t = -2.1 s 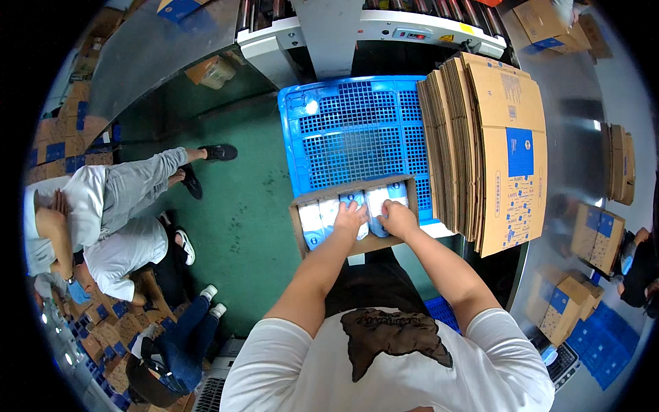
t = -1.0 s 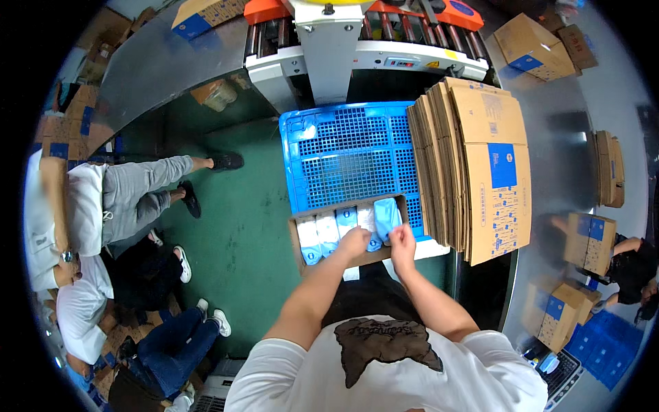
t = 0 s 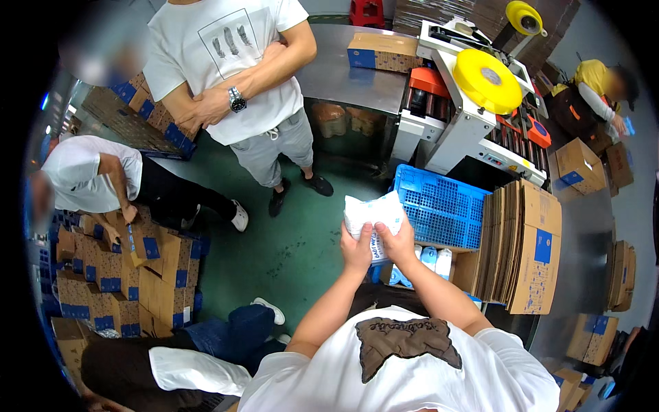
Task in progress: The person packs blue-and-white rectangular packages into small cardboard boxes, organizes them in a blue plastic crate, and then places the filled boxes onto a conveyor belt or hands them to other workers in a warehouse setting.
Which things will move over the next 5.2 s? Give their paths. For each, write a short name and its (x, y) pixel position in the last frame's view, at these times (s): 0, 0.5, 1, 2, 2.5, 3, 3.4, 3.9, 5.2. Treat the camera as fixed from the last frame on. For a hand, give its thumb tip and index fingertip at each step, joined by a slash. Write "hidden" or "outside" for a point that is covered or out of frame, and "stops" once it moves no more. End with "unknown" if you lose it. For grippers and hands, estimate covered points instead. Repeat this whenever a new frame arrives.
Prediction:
open cardboard box of packages: (432, 270) (432, 270) (432, 270) (426, 270) (488, 278) (578, 281) (567, 275) (584, 207) (584, 207)
open cardboard box of packages: hidden (432, 203) (432, 203) (432, 203) (432, 203) (432, 203) (432, 203) (432, 203) (430, 261)
blue-and-white package: (375, 224) (439, 227) (445, 284) (571, 306) (571, 306) (571, 306) (571, 306) hidden hidden
left hand: (369, 223)/(357, 214) (447, 237)/(424, 214) (443, 286)/(446, 276) (382, 273)/(377, 264) (435, 234)/(436, 231) (594, 233)/(593, 232) (505, 248)/(503, 247) (388, 216)/(374, 208) (385, 273)/(380, 264)
right hand: (376, 224)/(387, 209) (458, 226)/(442, 217) (460, 281)/(480, 267) (459, 281)/(465, 281) (515, 332)/(514, 329) (566, 334)/(566, 331) (571, 309)/(569, 310) (509, 202)/(511, 195) (400, 251)/(402, 249)

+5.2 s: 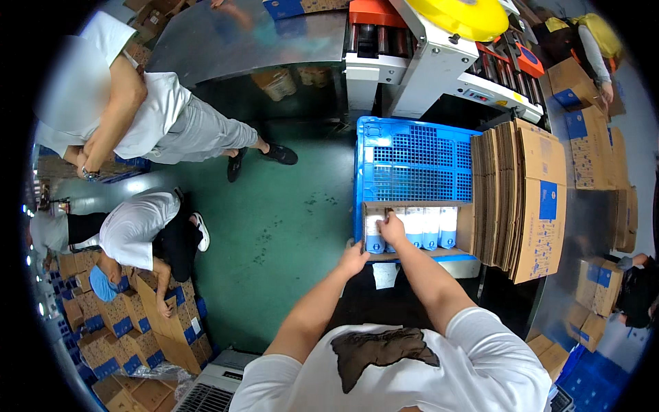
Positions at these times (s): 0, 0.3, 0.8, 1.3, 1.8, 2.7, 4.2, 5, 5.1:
blue-and-white package: (375, 233) (373, 235) (367, 258) (321, 241) (377, 237) (377, 226) stops
blue-and-white package: (394, 229) (394, 229) hidden hidden hidden (394, 233) (344, 246) (344, 245) (349, 251)
left hand: (366, 253)/(359, 241) (372, 253)/(365, 241) (357, 254)/(353, 224) (314, 237)/(307, 233) (350, 231)/(348, 231) (363, 239)/(357, 244) (324, 237)/(325, 240) (323, 242)/(330, 234) (321, 251)/(338, 236)
right hand: (379, 221)/(383, 217) (384, 211)/(383, 209) (398, 222)/(383, 219) (326, 232)/(331, 224) (384, 231)/(388, 220) (393, 217)/(401, 218) (335, 234)/(343, 227) (340, 252)/(350, 229) (350, 266)/(362, 235)

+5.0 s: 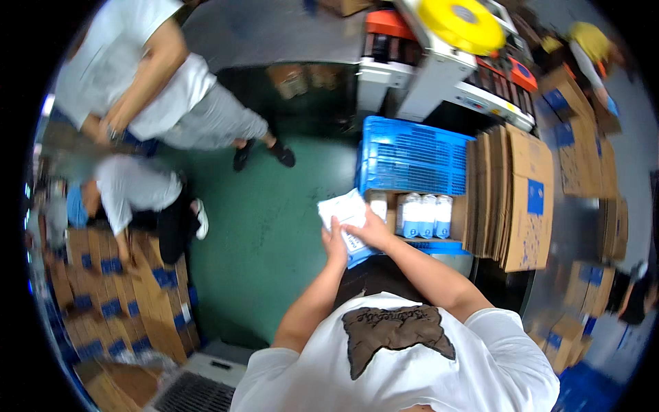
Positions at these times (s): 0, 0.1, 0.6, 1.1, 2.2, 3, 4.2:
open cardboard box of packages: (415, 217) (415, 217) (408, 204) (413, 208) (414, 216) stops
blue-and-white package: (348, 226) (355, 230) (432, 352) hidden hidden hidden hidden
blue-and-white package: (410, 215) (410, 215) (410, 215) hidden (402, 216) (335, 256) (334, 248)
left hand: (330, 219)/(336, 215) (329, 225)/(344, 216) (356, 212)/(348, 210) (363, 219)/(358, 217) (373, 246)/(372, 243) (317, 244)/(326, 242) (317, 242)/(320, 237)
right hand: (347, 226)/(356, 208) (356, 239)/(368, 213) (426, 353)/(438, 356) (428, 391)/(420, 388) (396, 220)/(415, 209) (325, 241)/(345, 241) (330, 247)/(344, 234)

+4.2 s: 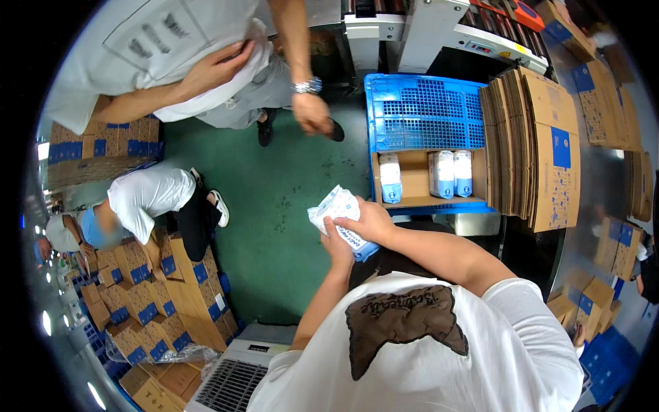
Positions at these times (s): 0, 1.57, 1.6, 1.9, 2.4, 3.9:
blue-and-white package: (345, 222) (418, 176) (420, 176) (425, 171) (423, 180) (413, 179)
left hand: (326, 219)/(330, 211) (373, 181)/(371, 186) (372, 180)/(370, 185) (368, 178)/(369, 180) (368, 190)/(363, 185) (333, 219)/(336, 236)
right hand: (338, 223)/(354, 206) (405, 166)/(403, 166) (408, 165)/(406, 165) (414, 171)/(409, 158) (418, 185)/(429, 173) (435, 178)/(451, 166)

